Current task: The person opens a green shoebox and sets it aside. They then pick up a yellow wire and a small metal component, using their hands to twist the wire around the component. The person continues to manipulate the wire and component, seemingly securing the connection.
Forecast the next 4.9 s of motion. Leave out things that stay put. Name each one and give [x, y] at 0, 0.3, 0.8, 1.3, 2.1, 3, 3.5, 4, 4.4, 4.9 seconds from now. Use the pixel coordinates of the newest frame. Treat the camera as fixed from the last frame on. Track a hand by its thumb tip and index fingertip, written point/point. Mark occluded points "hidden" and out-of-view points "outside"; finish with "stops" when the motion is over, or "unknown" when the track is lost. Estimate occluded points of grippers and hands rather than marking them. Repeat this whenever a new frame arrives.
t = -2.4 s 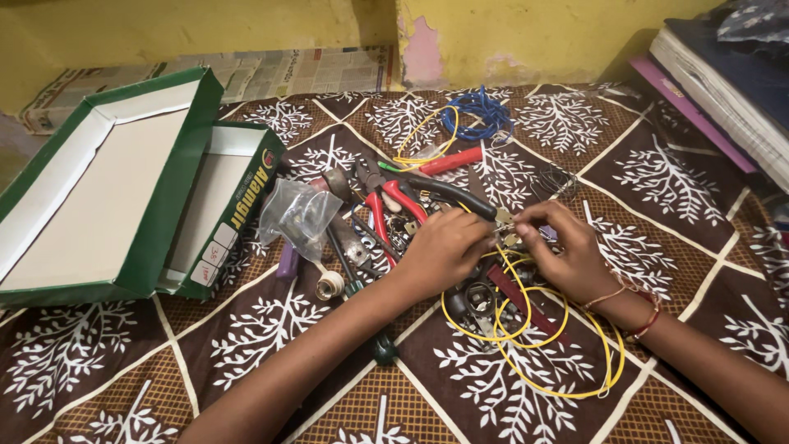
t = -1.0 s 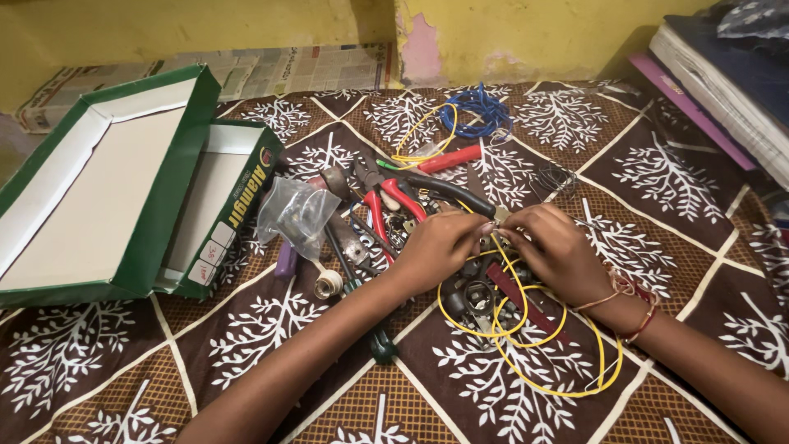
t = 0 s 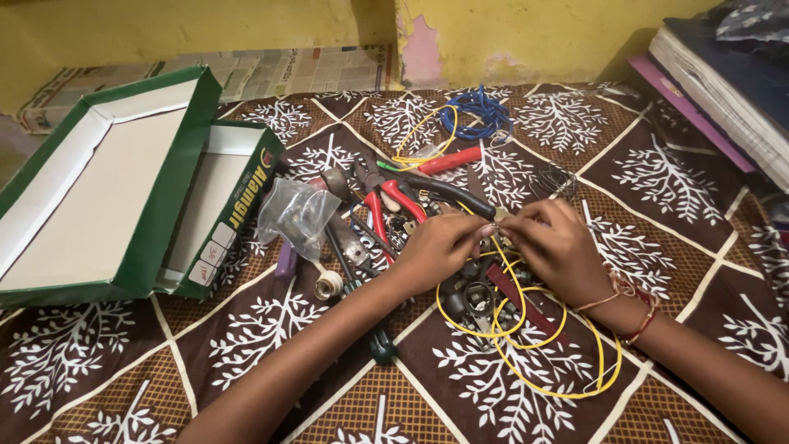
left hand: [488, 232]/[488, 232] [485, 226]/[485, 234] [485, 230]/[484, 235] [487, 234]/[485, 236] [495, 248]/[490, 232] [485, 236]/[491, 231] stops
right hand: [509, 238]/[505, 224] [514, 237]/[509, 225] [527, 210]/[529, 193] [545, 202]/[537, 193] [508, 246]/[514, 235] [505, 246]/[505, 222] [509, 247]/[504, 221] [518, 252]/[500, 218] stops

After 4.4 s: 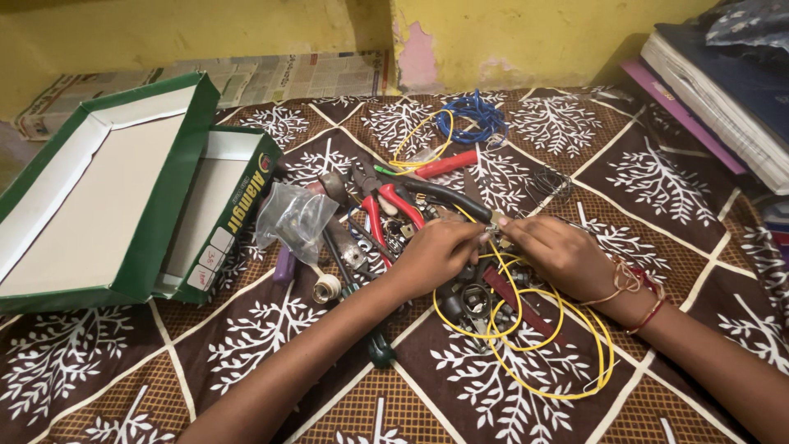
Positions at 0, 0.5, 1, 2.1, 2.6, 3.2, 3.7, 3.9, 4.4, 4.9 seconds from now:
right hand: [519, 253]/[497, 220] [516, 251]/[497, 221] [515, 252]/[499, 220] [528, 228]/[504, 212] [531, 229]/[506, 220] [549, 192]/[550, 182] [538, 199]/[530, 198] [532, 202]/[530, 196] [505, 247]/[508, 236] [508, 243]/[513, 227]

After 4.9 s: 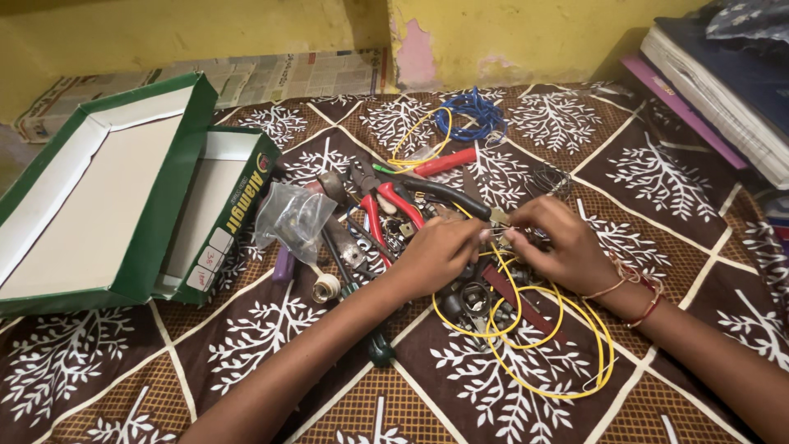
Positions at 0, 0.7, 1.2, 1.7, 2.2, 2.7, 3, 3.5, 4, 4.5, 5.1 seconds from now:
right hand: [508, 240]/[513, 224] [501, 249]/[501, 231] [502, 249]/[499, 231] [502, 249]/[503, 234] [501, 247]/[499, 230] [499, 248]/[499, 228] stops

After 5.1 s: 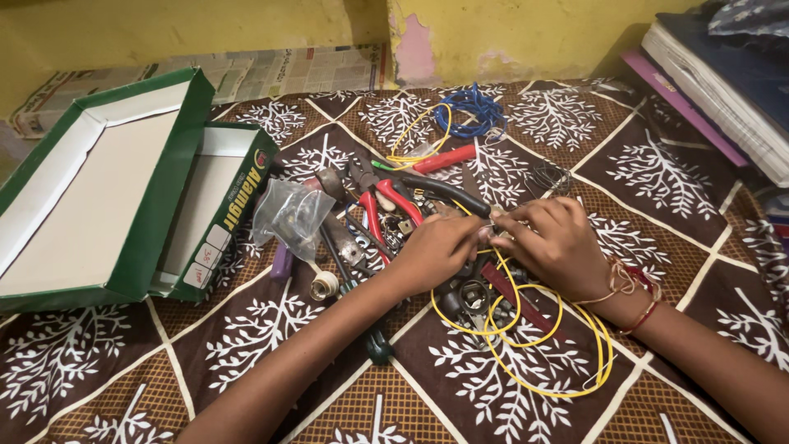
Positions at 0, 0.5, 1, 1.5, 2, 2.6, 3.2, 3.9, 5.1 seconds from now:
long yellow wire: [519, 311] [519, 311] [520, 310] [521, 310] [522, 309] [522, 309] [526, 309] [522, 309] [535, 237]
dark red saw blade: [517, 298] [517, 298] [517, 298] [517, 298] [517, 298] [517, 298] [517, 298] [517, 298] [554, 287]
left hand: [478, 236]/[477, 241] [479, 236]/[482, 236] [480, 234]/[478, 237] [491, 236]/[490, 228] [491, 238]/[488, 231] [464, 217]/[462, 212] [484, 232]/[470, 221] [469, 221]/[469, 212] [427, 199]/[422, 181]
right hand: [498, 246]/[498, 220] [497, 245]/[497, 222] [494, 242]/[496, 213] [534, 198]/[526, 192] [543, 194]/[533, 186] [498, 246]/[491, 229] [506, 239]/[494, 224] [498, 251]/[488, 224] [556, 173]/[549, 174]

